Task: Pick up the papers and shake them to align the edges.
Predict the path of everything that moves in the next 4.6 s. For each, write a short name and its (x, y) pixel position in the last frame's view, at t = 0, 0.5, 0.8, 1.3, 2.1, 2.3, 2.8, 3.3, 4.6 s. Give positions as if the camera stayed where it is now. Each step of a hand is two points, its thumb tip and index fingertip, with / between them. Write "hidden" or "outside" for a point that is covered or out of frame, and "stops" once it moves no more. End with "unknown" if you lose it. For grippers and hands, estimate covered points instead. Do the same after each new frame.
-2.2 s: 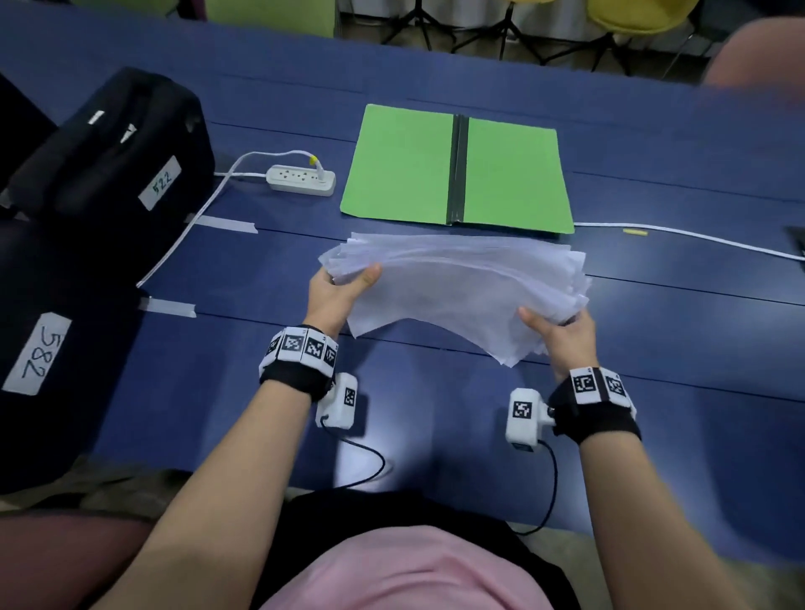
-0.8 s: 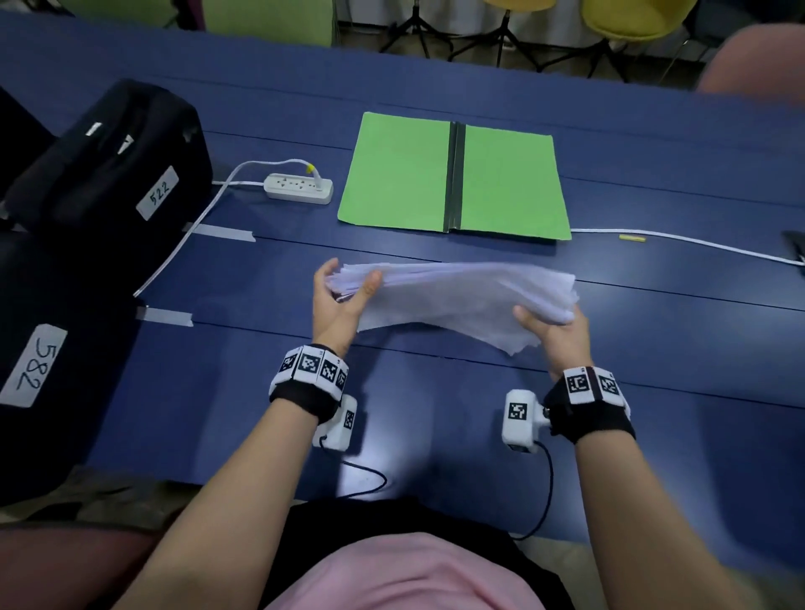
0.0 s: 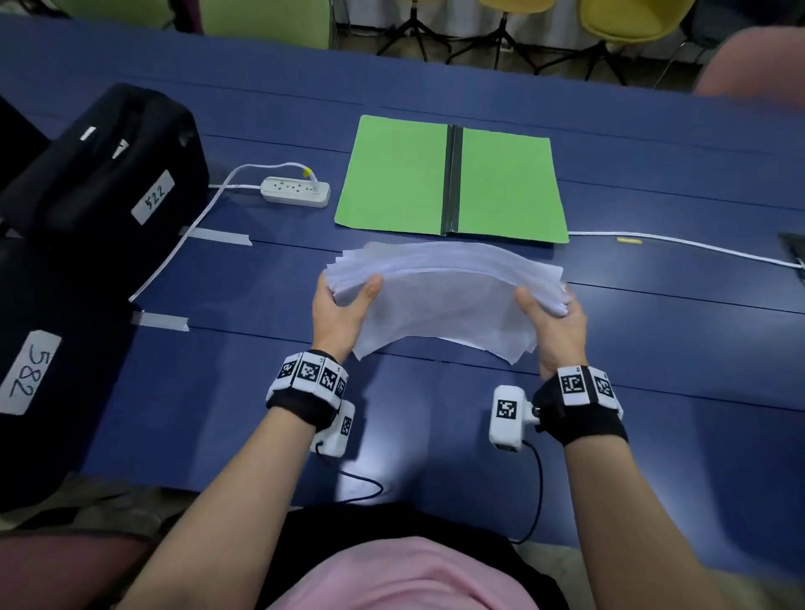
stack of white papers: (445, 292) (448, 293) (449, 297) (451, 296) (455, 295) (448, 299) (449, 295) (451, 296) (455, 340)
left hand: (383, 274)/(355, 265) (376, 251)/(362, 257) (380, 238)/(355, 255) (387, 231)/(345, 240) (375, 242)/(369, 247) (352, 248)/(354, 249) (361, 246)/(360, 252) (364, 246)/(349, 250) (382, 321)/(378, 279)
right hand: (516, 290)/(532, 280) (546, 273)/(548, 272) (547, 278)/(553, 282) (561, 282)/(565, 282) (544, 277)/(545, 275) (539, 284)/(546, 279) (547, 283)/(548, 284) (508, 304)/(551, 269) (532, 334)/(542, 329)

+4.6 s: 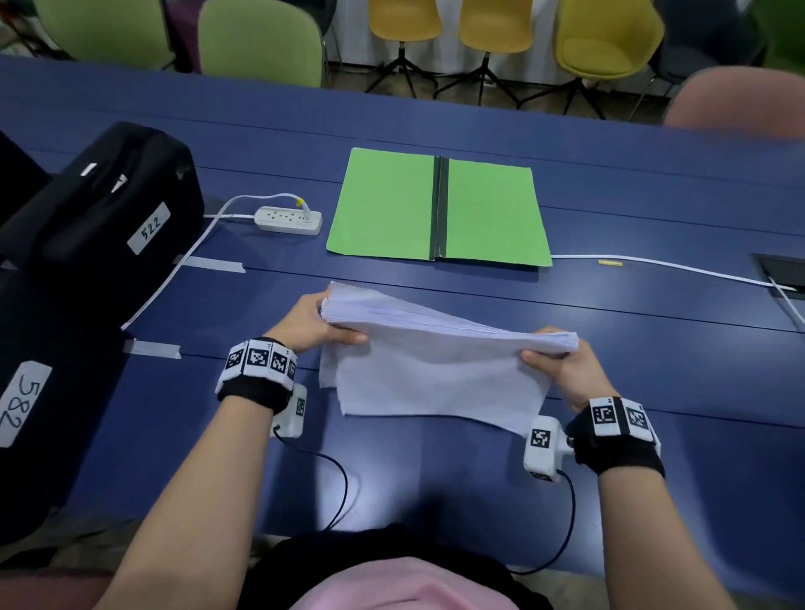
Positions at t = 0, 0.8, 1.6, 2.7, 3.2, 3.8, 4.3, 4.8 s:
stack of white papers: (443, 362) (448, 338) (444, 327) (446, 328) (444, 332) (454, 331) (470, 336) (455, 289)
left hand: (371, 345)/(368, 304) (378, 271)/(345, 267) (339, 280)/(339, 275) (376, 293)/(370, 287) (353, 286)/(340, 277) (381, 367)/(355, 268) (372, 378)/(370, 297) (374, 273)/(365, 256)
right hand: (517, 355)/(526, 350) (540, 312)/(542, 322) (542, 311)/(543, 309) (504, 343)/(515, 332) (509, 346)/(516, 333) (520, 333)/(527, 332) (549, 300)/(553, 301) (542, 293)/(552, 282)

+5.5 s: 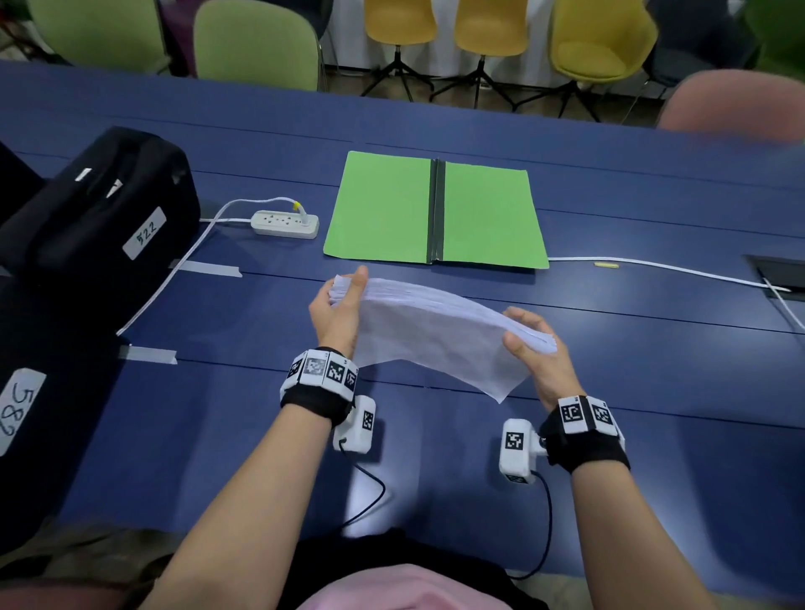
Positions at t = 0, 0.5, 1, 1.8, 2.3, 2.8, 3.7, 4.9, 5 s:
stack of white papers: (440, 332) (440, 333) (440, 335) (448, 296) (448, 237) (430, 300) (432, 305) (435, 331) (438, 349)
left hand: (365, 270)/(361, 279) (357, 277)/(354, 273) (452, 310)/(431, 276) (390, 268)/(395, 266) (403, 233)/(402, 230) (384, 239)/(375, 272) (403, 239)/(379, 276) (370, 321)/(362, 308) (367, 330)/(365, 320)
right hand: (501, 337)/(509, 312) (519, 316)/(517, 308) (484, 295)/(481, 292) (495, 297)/(494, 290) (489, 257)/(491, 257) (501, 248)/(485, 247) (475, 265)/(471, 265) (503, 343)/(503, 330) (496, 359)/(502, 341)

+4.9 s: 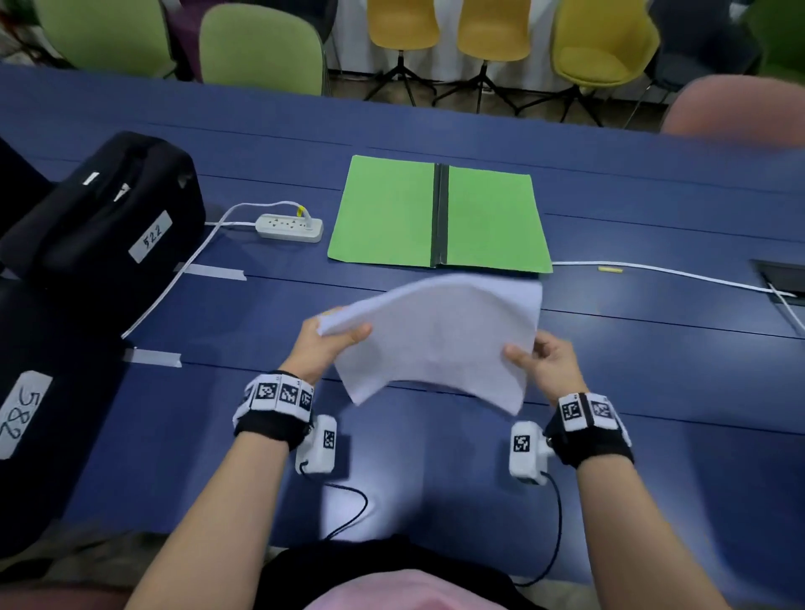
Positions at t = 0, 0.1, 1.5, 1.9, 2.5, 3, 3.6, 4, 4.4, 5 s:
stack of white papers: (440, 336) (443, 354) (446, 325) (445, 326) (450, 354) (444, 340) (444, 340) (448, 342) (462, 299) (470, 338)
left hand: (376, 325)/(367, 312) (372, 335)/(371, 325) (399, 267)/(377, 303) (408, 283)/(405, 292) (363, 333)/(355, 328) (385, 331)/(379, 325) (382, 318)/(374, 314) (422, 297)/(404, 299) (386, 266)/(376, 266) (431, 304)/(436, 306)
right hand: (508, 348)/(508, 335) (501, 363)/(508, 346) (518, 277)/(492, 296) (488, 289)/(491, 285) (516, 316)/(512, 323) (496, 355)/(502, 341) (515, 324)/(516, 321) (476, 332)/(490, 332) (523, 311)/(518, 311) (524, 306)/(518, 314)

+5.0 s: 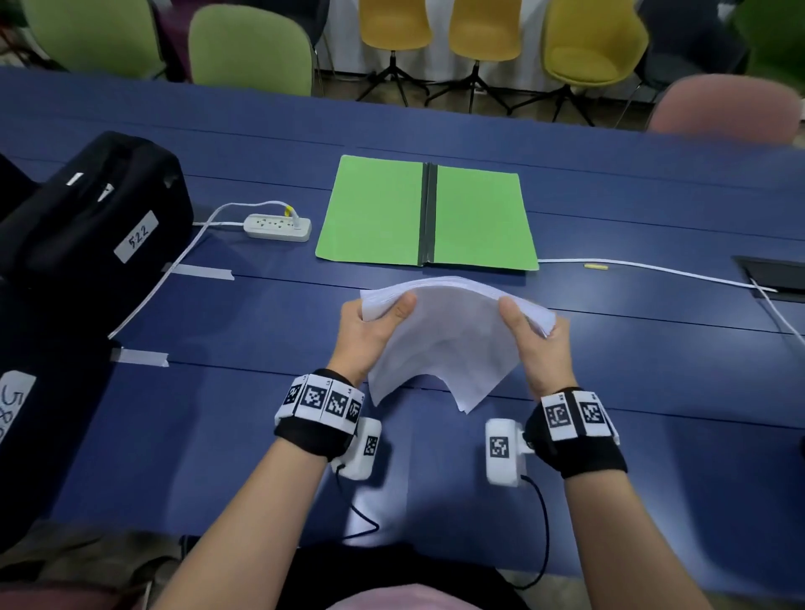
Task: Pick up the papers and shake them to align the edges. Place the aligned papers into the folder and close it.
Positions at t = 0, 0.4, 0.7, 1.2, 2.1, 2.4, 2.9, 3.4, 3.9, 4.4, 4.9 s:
stack of white papers: (448, 333) (452, 305) (416, 318) (360, 373) (345, 377) (326, 382) (350, 372) (377, 373) (416, 373) (481, 381) (467, 392)
green folder with black spine: (428, 214) (428, 214) (428, 214) (428, 214) (414, 208) (423, 272) (429, 341) (405, 388) (401, 384) (406, 388) (395, 386)
left hand: (410, 300)/(414, 302) (409, 299)/(406, 293) (389, 333)/(383, 319) (332, 347)/(327, 355) (313, 353)/(306, 360) (288, 352)/(285, 359) (313, 348)/(305, 355) (341, 346)/(333, 350) (381, 351)/(372, 351) (321, 420)/(256, 395) (306, 406)/(259, 363)
right hand: (500, 301)/(494, 309) (492, 294)/(507, 282) (442, 326)/(454, 320) (480, 329)/(476, 324) (470, 285)/(460, 267) (475, 360)/(466, 346) (467, 416)/(480, 361) (452, 429)/(461, 388) (456, 368)/(460, 363) (515, 379)/(518, 372) (502, 388)/(517, 384)

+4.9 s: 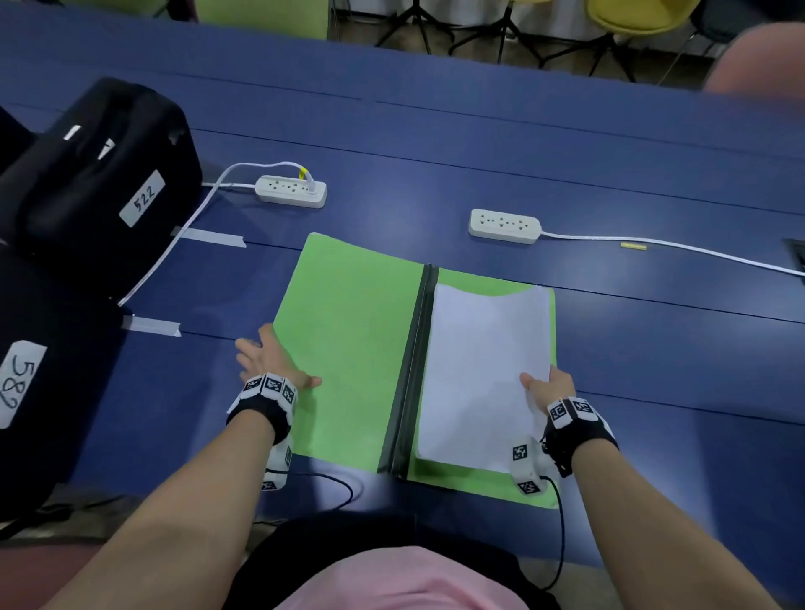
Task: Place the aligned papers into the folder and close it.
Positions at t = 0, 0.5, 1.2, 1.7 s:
green folder with black spine: (413, 367) (413, 368) (491, 378) (494, 384)
left hand: (321, 384)/(273, 337) (324, 331)/(304, 296) (415, 372)/(416, 367) (444, 389)/(413, 376)
right hand: (525, 375)/(541, 370) (520, 358)/(549, 350) (554, 380)/(564, 368) (562, 417)/(565, 420)

